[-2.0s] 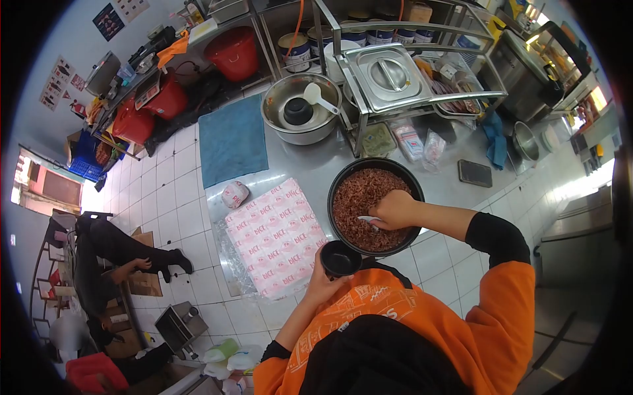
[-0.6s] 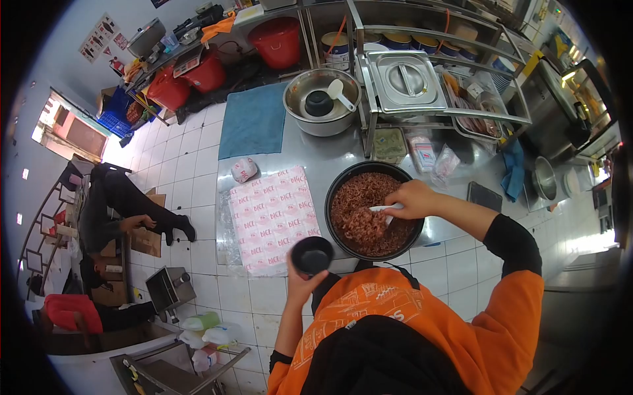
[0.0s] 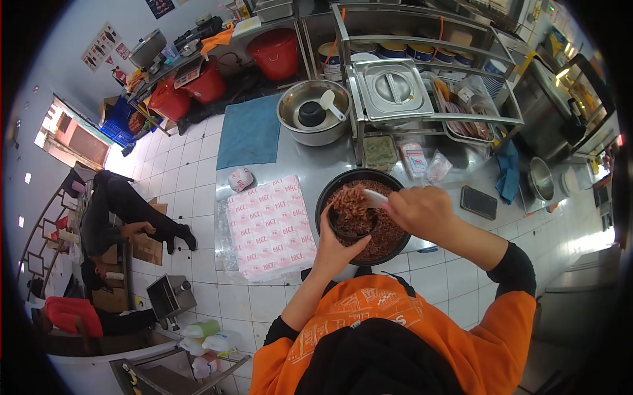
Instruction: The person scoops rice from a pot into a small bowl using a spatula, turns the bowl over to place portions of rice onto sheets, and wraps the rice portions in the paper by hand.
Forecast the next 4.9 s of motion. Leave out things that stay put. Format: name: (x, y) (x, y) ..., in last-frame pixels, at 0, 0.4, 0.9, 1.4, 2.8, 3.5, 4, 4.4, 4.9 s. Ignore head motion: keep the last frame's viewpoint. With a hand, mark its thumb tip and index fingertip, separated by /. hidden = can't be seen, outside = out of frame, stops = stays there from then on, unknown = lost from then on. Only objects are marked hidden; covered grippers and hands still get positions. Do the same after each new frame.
white plastic rice spatula: (378, 197) (367, 210) (372, 204) (384, 202) (367, 213) (372, 212) (356, 223) (348, 233) (358, 232)
small black bowl: (351, 221) (352, 222) (345, 225) (343, 227) (341, 233) (302, 260) (332, 278) (332, 278) (327, 277)
round portion of red rice: (350, 208) (349, 220) (344, 227) (343, 226) (340, 235) (303, 259) (332, 278) (332, 278) (327, 277)
left hand: (368, 237)/(333, 203) (369, 240)/(334, 205) (363, 237)/(332, 207) (363, 242)/(332, 210) (365, 248)/(322, 216) (324, 273)/(284, 248) (351, 292)/(319, 265) (352, 291)/(318, 266) (344, 289)/(312, 263)
right hand: (390, 207)/(403, 210) (397, 214)/(403, 216) (399, 209)/(382, 197) (412, 209)/(393, 196) (381, 226)/(391, 224) (385, 212)/(384, 209) (368, 225)/(367, 220) (366, 234)/(364, 230) (370, 229)/(371, 225)

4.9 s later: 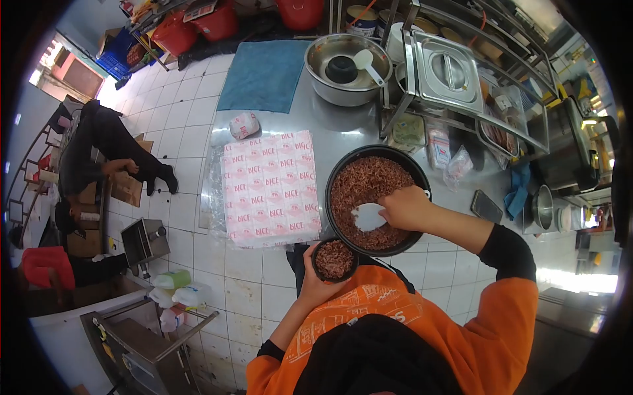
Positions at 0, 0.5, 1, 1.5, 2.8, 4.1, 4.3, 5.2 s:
white plastic rice spatula: (376, 214) (368, 205) (375, 208) (371, 211) (424, 197) (391, 222) (403, 214) (389, 224)
small black bowl: (334, 260) (331, 255) (329, 256) (323, 260) (394, 200) (376, 221) (376, 217) (368, 228)
round portion of red rice: (334, 260) (331, 255) (328, 255) (323, 259) (396, 198) (369, 224) (374, 218) hidden
left hand: (351, 276)/(319, 241) (349, 274)/(319, 237) (345, 277)/(316, 237) (339, 282)/(309, 239) (409, 224)/(378, 176) (385, 241)/(365, 194) (390, 242)/(365, 188) (382, 255)/(366, 196)
right hand: (390, 215)/(391, 210) (378, 211)/(382, 207) (379, 212)/(380, 206) (374, 217)/(376, 209) (437, 231)/(439, 221) (400, 234)/(405, 225) (410, 231)/(411, 220) (395, 245)/(406, 224)

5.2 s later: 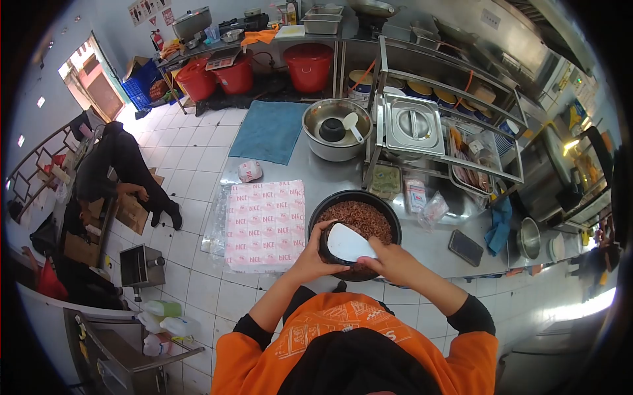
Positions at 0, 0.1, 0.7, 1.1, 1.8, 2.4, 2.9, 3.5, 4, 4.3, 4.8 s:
white plastic rice spatula: (356, 246) (359, 236) (357, 222) (365, 218) (355, 226) (346, 236) (343, 236) (360, 222) (336, 248) (360, 234) (365, 238)
small black bowl: (337, 246) (338, 242) (332, 225) (329, 217) (335, 224) (331, 229) (332, 231) (323, 230) (322, 237) (312, 228) (280, 226)
round portion of red rice: hidden hidden (335, 225) (332, 215) (330, 227) (323, 226) (323, 227) (323, 230) (324, 233) (313, 228) (281, 226)
left hand: (349, 269)/(336, 221) (352, 265)/(334, 217) (349, 248)/(323, 200) (341, 238)/(313, 196) (321, 200)/(335, 202) (321, 204)/(335, 206) (323, 208)/(337, 204) (297, 214)/(317, 203) (312, 235)/(317, 216) (283, 217)/(304, 203) (255, 219)/(264, 203)
right hand: (360, 261)/(373, 248) (365, 251)/(377, 239) (363, 234)/(367, 232) (372, 233)/(365, 227) (362, 241)/(371, 232) (354, 252)/(365, 237) (349, 253)/(357, 238) (361, 242)/(356, 233) (339, 265)/(337, 251) (364, 249)/(355, 243) (297, 223)/(280, 216)

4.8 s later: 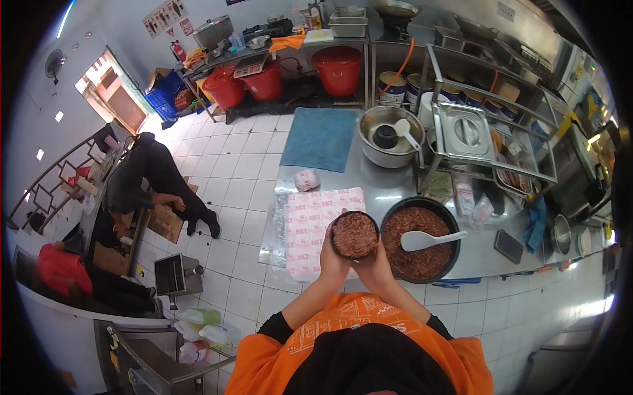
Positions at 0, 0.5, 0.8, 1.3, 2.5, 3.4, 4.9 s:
small black bowl: (354, 236) (319, 231) (365, 215) (403, 260) stops
white and pink printed wrapping sheet: (316, 227) (316, 227) (316, 227) (316, 227) (312, 259) (316, 258) (321, 248)
round portion of red rice: (354, 235) (332, 234) (321, 234) (321, 234) (308, 260) hidden hidden
left hand: (336, 231)/(342, 214) (300, 281)/(296, 247) (293, 279)/(301, 264) (294, 275)/(299, 269) (270, 268)/(271, 265) (285, 245)/(279, 250) (304, 270)/(313, 253)
right hand: (379, 232)/(357, 226) (306, 239)/(310, 220) (347, 218)/(362, 200) (330, 269)/(333, 251) (336, 284)/(335, 279) (343, 256)/(348, 261) (327, 231)/(324, 222)

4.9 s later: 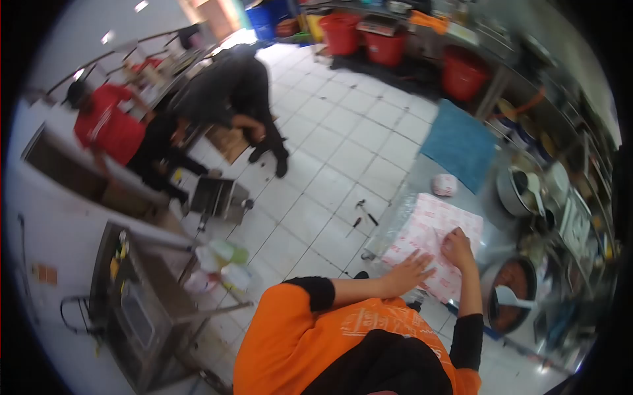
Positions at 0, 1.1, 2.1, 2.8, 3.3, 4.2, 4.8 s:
white and pink printed wrapping sheet: (427, 259) (413, 261) (422, 272) (416, 267) (422, 266) (428, 261) (430, 255)
left hand: (415, 280)/(434, 268) (419, 284)/(430, 270) (423, 285)/(430, 267) (404, 281)/(418, 265) (403, 264)/(405, 260) (412, 253)/(419, 247) (420, 245)/(422, 239)
right hand: (445, 247)/(447, 238) (427, 286)/(429, 273) (456, 282)/(464, 274) (423, 289)/(432, 275) (435, 278)/(437, 271) (443, 261)/(445, 255) (444, 261)/(445, 254)

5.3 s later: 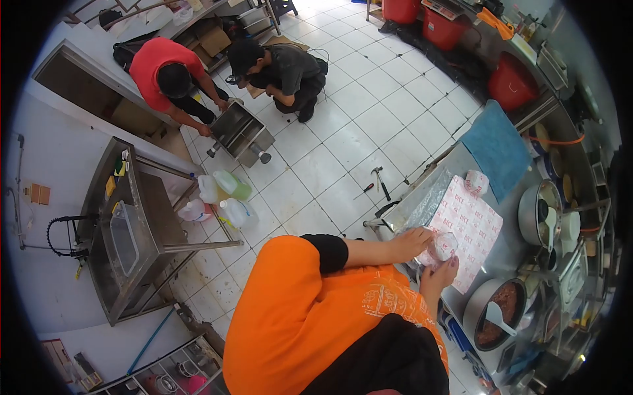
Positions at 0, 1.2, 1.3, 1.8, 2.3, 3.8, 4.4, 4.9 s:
white and pink printed wrapping sheet: (442, 247) (434, 241) (427, 243) (421, 245) (439, 271) (451, 260) (504, 244) (507, 249)
left hand: (421, 249)/(430, 237) (422, 235)/(433, 233) (418, 235)/(432, 235) (422, 250)/(428, 234) (445, 274)/(438, 258) (439, 271)/(447, 251) (419, 242)/(425, 234) (439, 261)/(445, 256)
right hand: (435, 265)/(453, 254) (434, 252)/(455, 233) (425, 254)/(447, 231) (416, 260)/(447, 236) (458, 262)/(455, 241) (452, 253)/(459, 232) (498, 242)/(513, 239) (502, 241)/(521, 246)

